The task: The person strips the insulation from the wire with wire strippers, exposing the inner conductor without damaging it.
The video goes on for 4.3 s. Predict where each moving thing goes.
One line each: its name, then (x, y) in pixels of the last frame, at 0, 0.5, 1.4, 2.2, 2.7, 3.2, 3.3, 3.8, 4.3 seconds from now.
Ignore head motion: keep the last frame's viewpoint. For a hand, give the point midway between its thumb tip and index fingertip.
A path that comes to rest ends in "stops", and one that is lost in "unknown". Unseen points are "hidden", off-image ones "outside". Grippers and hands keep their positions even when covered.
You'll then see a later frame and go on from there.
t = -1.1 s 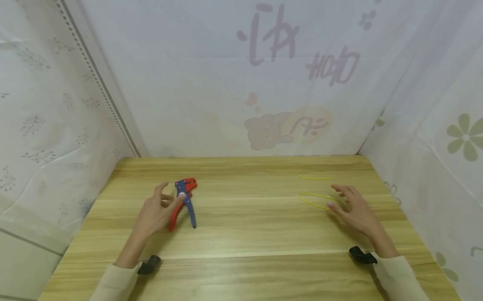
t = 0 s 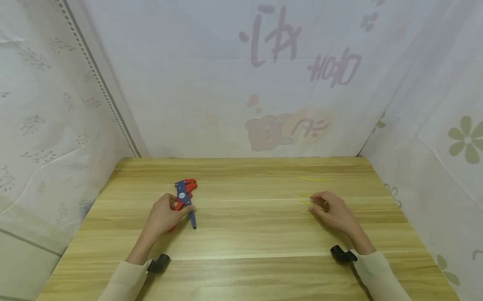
red and blue wire stripper: (183, 199) (183, 199) (184, 198) (187, 197) (190, 197) (195, 196) (196, 196) (201, 197) (205, 200)
short yellow wire: (315, 206) (316, 207) (315, 207) (307, 205) (307, 204) (303, 203) (303, 202) (299, 199) (294, 196)
left hand: (179, 206) (179, 211) (179, 209) (187, 208) (189, 206) (197, 202) (199, 202) (205, 200) (211, 205)
right hand: (307, 205) (304, 208) (304, 208) (299, 205) (299, 202) (294, 202) (293, 202) (288, 198) (283, 195)

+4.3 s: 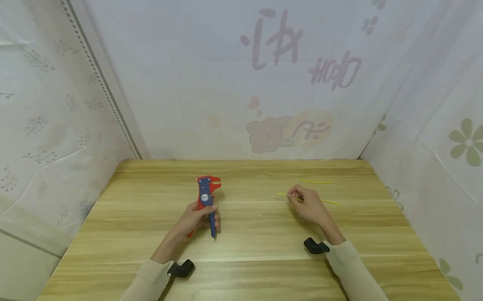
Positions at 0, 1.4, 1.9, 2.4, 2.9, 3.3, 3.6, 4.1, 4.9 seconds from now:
red and blue wire stripper: (205, 201) (218, 203) (223, 203) (227, 202) (230, 201) (233, 201) stops
short yellow wire: (295, 198) (284, 191) (281, 189) (277, 187) (274, 186) (271, 185) (270, 185) (268, 185) (266, 186)
left hand: (212, 207) (225, 211) (230, 212) (234, 211) (238, 210) (240, 210) stops
right hand: (284, 198) (272, 190) (270, 189) (267, 187) (263, 185) (261, 185) (261, 185) (260, 186) (258, 188)

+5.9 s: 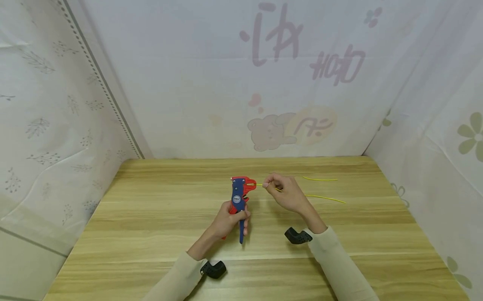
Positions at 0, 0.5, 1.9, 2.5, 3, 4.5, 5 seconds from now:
short yellow wire: (268, 186) (268, 186) (268, 186) (274, 186) (277, 185) (302, 183) (310, 184)
right hand: (259, 188) (259, 187) (260, 188) (263, 187) (267, 186) (291, 182) (300, 182)

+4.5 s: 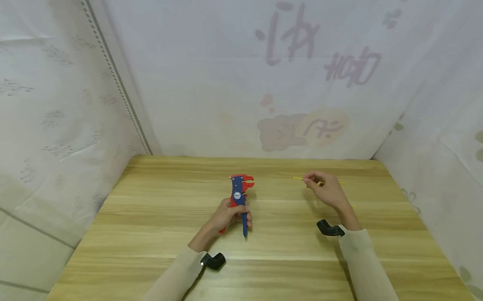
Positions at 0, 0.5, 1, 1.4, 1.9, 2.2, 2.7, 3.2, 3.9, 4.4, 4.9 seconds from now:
short yellow wire: (311, 181) (318, 182) (325, 183) (328, 184) (332, 187) (333, 189) stops
right hand: (300, 180) (308, 180) (314, 180) (318, 183) (323, 187) (323, 190) (324, 191) (325, 190) (324, 181) stops

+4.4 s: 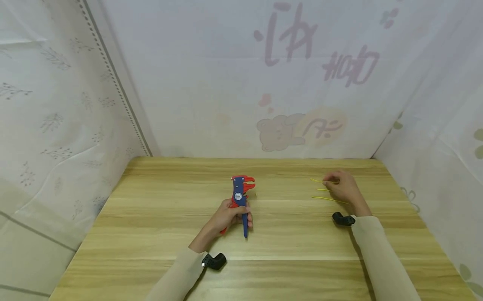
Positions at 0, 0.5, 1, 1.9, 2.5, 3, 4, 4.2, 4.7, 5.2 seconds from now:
red and blue wire stripper: (238, 200) (239, 200) (238, 200) (239, 200) (239, 200) (239, 200) (238, 200) (240, 201) (246, 203) (247, 204)
short yellow wire: (328, 181) (327, 182) (328, 180) (327, 180) (321, 180) (318, 180) (309, 182) (306, 183) (301, 184) (297, 185)
left hand: (245, 210) (245, 211) (245, 211) (246, 211) (246, 210) (245, 211) (245, 211) (246, 211) (252, 214) (254, 214)
right hand: (321, 183) (321, 182) (323, 181) (320, 180) (313, 180) (309, 180) (298, 183) (295, 183) (291, 184) (287, 185)

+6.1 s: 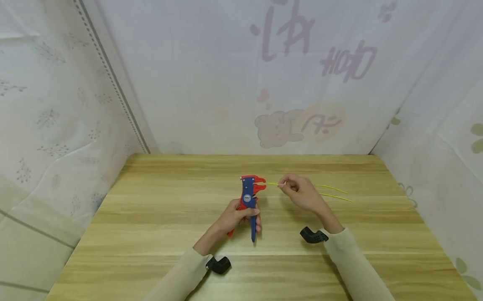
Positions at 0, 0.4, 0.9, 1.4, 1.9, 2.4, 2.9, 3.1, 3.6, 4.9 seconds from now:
short yellow wire: (282, 185) (278, 186) (277, 186) (277, 187) (277, 188) (276, 188) (277, 188) (279, 188) (283, 190) (296, 190)
right hand: (274, 187) (272, 188) (270, 190) (270, 190) (270, 190) (269, 190) (270, 190) (271, 189) (273, 191) (285, 191)

